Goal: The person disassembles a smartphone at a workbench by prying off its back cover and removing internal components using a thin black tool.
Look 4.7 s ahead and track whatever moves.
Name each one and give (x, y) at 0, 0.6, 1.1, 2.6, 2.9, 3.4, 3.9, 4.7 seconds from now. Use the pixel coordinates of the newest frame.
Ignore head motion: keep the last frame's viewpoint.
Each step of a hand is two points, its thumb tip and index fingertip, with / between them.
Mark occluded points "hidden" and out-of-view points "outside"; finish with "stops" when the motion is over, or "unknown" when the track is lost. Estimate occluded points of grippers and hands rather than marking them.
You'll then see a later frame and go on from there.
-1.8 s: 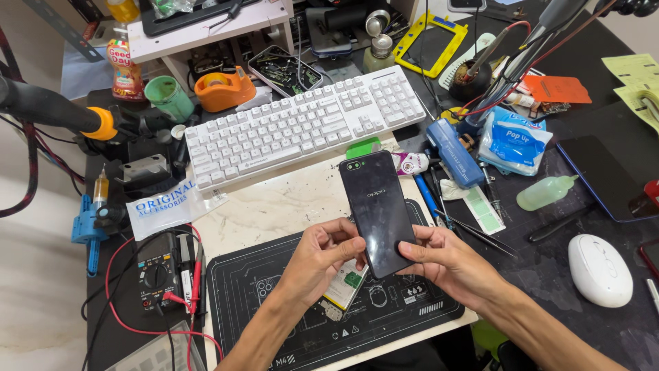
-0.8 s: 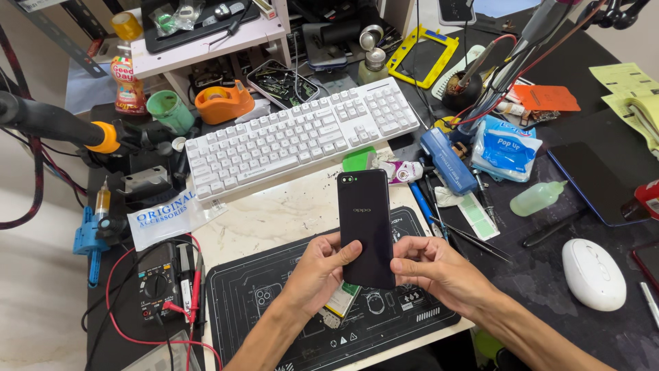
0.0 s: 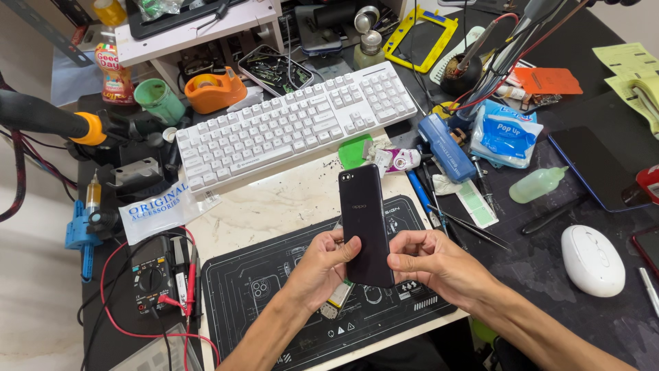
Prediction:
black OPPO phone back cover: (364, 226) (340, 209) (296, 191) (316, 198) (326, 199) (327, 198) (326, 203) (331, 206)
black phone rim frame: (364, 226) (340, 209) (296, 191) (316, 198) (326, 199) (327, 198) (326, 203) (331, 206)
thin pry card with black 'Curved' label: hidden hidden hidden (432, 196) (431, 203) (426, 211) (422, 223) (418, 213)
left hand: (357, 239)/(371, 236) (351, 234)/(358, 222) (312, 211)/(311, 197) (327, 222)/(326, 205) (337, 225)/(338, 207) (340, 225)/(341, 208) (342, 226)/(342, 209) (345, 232)/(346, 217)
right hand: (392, 260)/(392, 259) (400, 233)/(385, 227) (378, 240)/(376, 224) (401, 212)/(389, 200) (390, 218)/(385, 204) (385, 223)/(384, 213) (377, 229)/(378, 219) (374, 233)/(375, 223)

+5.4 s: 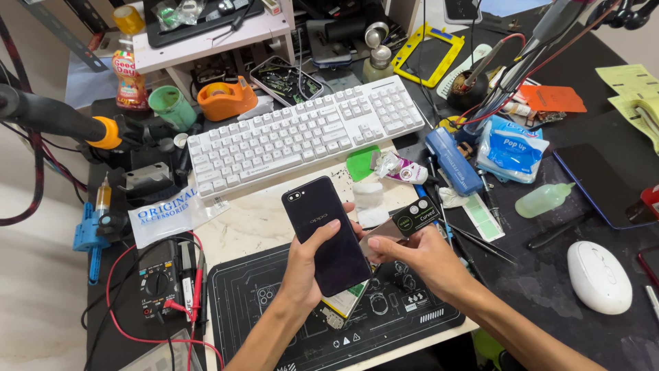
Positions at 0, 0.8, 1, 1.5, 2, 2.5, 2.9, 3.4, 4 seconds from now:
thin pry card with black 'Curved' label: (402, 225) (401, 238) (401, 242) (403, 252) (404, 256) (408, 264) (413, 267) (416, 268) (403, 276)
left hand: (336, 222)/(349, 205) (341, 225)/(355, 211) (340, 228)/(353, 213) (336, 223)/(349, 208) (326, 215)/(336, 199) (324, 212)/(332, 196) (321, 213)/(328, 195) (322, 211)/(327, 194) (317, 212)/(323, 194)
right hand: (376, 244)/(366, 235) (368, 256)/(363, 242) (369, 261)/(366, 244) (369, 266)/(365, 258) (371, 260)/(368, 255) (377, 259)/(371, 256) (380, 257)/(380, 257) (380, 256)/(380, 256) (368, 268)/(365, 265)

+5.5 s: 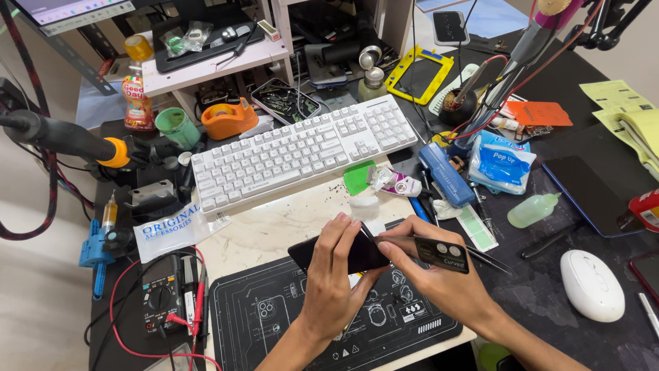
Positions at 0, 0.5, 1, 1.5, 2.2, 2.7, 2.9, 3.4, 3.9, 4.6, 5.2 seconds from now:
black OPPO phone back cover: (338, 251) (337, 252) (339, 249) (340, 253) (338, 249) (335, 249) (341, 246) (325, 246) (323, 248) (319, 244) (304, 247)
black phone rim frame: (338, 251) (337, 252) (339, 249) (340, 253) (338, 249) (335, 249) (341, 246) (325, 244) (323, 246) (321, 240) (303, 243)
thin pry card with black 'Curved' label: (426, 251) (420, 259) (426, 261) (431, 261) (435, 266) (422, 257) (425, 246) (382, 215) (379, 229) (393, 260) (375, 270)
left hand: (384, 268)/(355, 223) (381, 274)/(367, 232) (381, 270)/(362, 228) (384, 272)/(368, 232) (381, 271)/(359, 227) (381, 272)/(360, 227) (386, 269)/(350, 226) (366, 258)/(318, 216) (360, 256)/(314, 216) (351, 250)/(302, 212) (329, 257)/(309, 233)
right hand: (384, 252)/(384, 243) (388, 260)/(385, 254) (389, 257)/(392, 256) (392, 261)/(391, 256) (394, 263)/(396, 264) (386, 264)/(387, 254) (391, 264)/(386, 248) (355, 245)/(355, 232) (353, 247)/(354, 231) (351, 250)/(352, 239) (333, 255)/(332, 241)

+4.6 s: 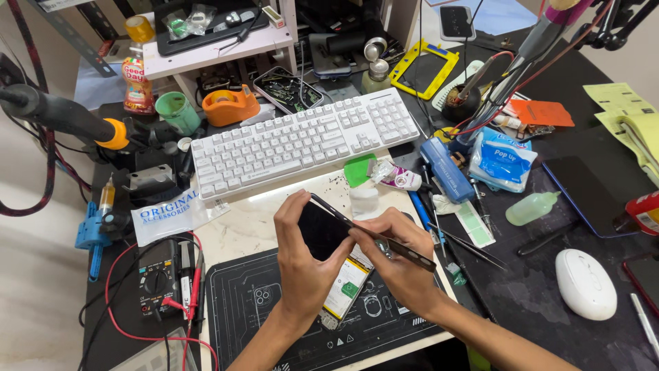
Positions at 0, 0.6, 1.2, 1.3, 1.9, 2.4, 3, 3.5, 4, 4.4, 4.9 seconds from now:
black OPPO phone back cover: (323, 229) (308, 232) (305, 233) (304, 233) (303, 234) (302, 241) (304, 242) (302, 243) (298, 252) stops
black phone rim frame: (325, 225) (308, 228) (305, 227) (304, 227) (303, 227) (302, 233) (305, 234) (302, 229) (297, 231) (297, 233) (298, 237)
thin pry card with black 'Curved' label: (396, 247) (379, 256) (373, 250) (375, 250) (371, 253) (371, 269) (370, 276) (357, 274) (351, 275) (349, 275) (346, 282)
left hand: (354, 237)/(307, 196) (332, 242)/(313, 217) (328, 239)/(312, 218) (328, 239)/(313, 219) (326, 240)/(312, 221) (303, 252)/(304, 224) (306, 234)/(307, 223) (320, 233)/(304, 224) (300, 248)/(301, 219) (296, 253)/(301, 219) (299, 245)/(299, 224)
right hand: (355, 236)/(356, 225) (337, 240)/(337, 226) (336, 235)/(337, 227) (339, 235)/(338, 223) (333, 239)/(336, 226) (329, 247)/(335, 239) (329, 250)/(334, 243) (329, 262)/(327, 254) (329, 268)/(329, 262) (327, 271)/(331, 268) (327, 276)/(331, 272)

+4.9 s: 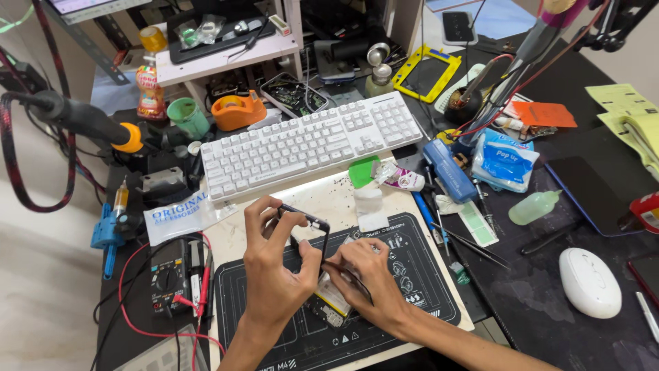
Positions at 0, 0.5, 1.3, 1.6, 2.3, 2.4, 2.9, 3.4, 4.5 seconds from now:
black OPPO phone back cover: (305, 254) (309, 248) (307, 249) (294, 262) (294, 243) (290, 238) (282, 227) (282, 229) (294, 223)
black phone rim frame: (303, 235) (310, 231) (305, 250) (294, 262) (290, 242) (285, 239) (274, 231) (274, 232) (282, 236)
thin pry card with black 'Curved' label: (350, 280) (352, 274) (356, 263) (355, 270) (353, 288) (355, 286) (360, 264) (339, 273) hidden
left hand: (304, 243)/(304, 223) (330, 243)/(314, 222) (269, 259)/(287, 246) (256, 265)/(277, 251) (311, 253)/(271, 231) (302, 240)/(277, 234) (300, 241)/(293, 237) (298, 242)/(291, 237) (302, 247)/(300, 226)
right hand: (331, 274)/(335, 271) (337, 258)/(336, 251) (336, 275)/(336, 263) (327, 281)/(321, 265) (321, 274)/(316, 258) (318, 280)/(314, 264) (319, 258)/(326, 251) (312, 260)/(311, 249) (313, 270)/(316, 257)

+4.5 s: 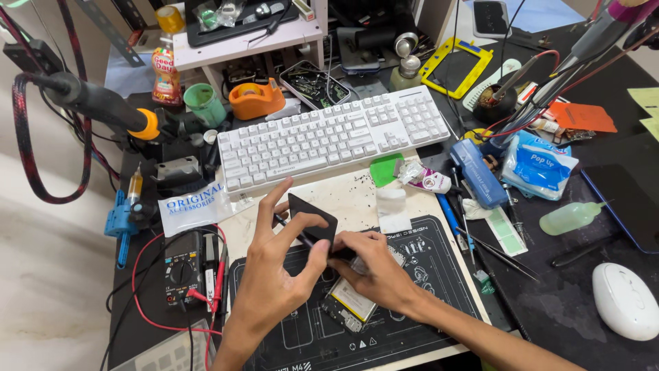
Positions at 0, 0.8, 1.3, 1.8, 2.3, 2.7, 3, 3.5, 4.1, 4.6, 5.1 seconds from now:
black OPPO phone back cover: (313, 221) (330, 222) (369, 195) (368, 181) (362, 177) (377, 164) (367, 173) (380, 201) stops
black phone rim frame: (303, 235) (318, 234) (343, 210) (321, 208) (309, 206) (284, 201) (289, 199) (316, 214) (314, 215) (314, 220) (326, 225)
thin pry card with black 'Curved' label: hidden (371, 247) (384, 231) (399, 217) (405, 208) (425, 187) (423, 186) (430, 184) (442, 174) (407, 210) (411, 212)
left hand: (324, 247)/(322, 225) (360, 251)/(286, 194) (366, 250)/(324, 194) (358, 245)/(330, 199) (343, 249)/(329, 198) (311, 240)/(314, 193) (318, 237)/(310, 188) (332, 241)/(342, 208) (322, 233)/(339, 193) (320, 252)/(351, 203) (336, 240)/(361, 213)
right hand: (330, 268)/(333, 255) (349, 251)/(351, 236) (361, 246)/(353, 227) (366, 231)/(360, 217) (369, 226)/(366, 184) (385, 207)/(382, 170) (392, 209)/(394, 196) (415, 203)/(410, 197) (432, 197)/(434, 191) (407, 234)/(415, 209) (420, 215)/(417, 192)

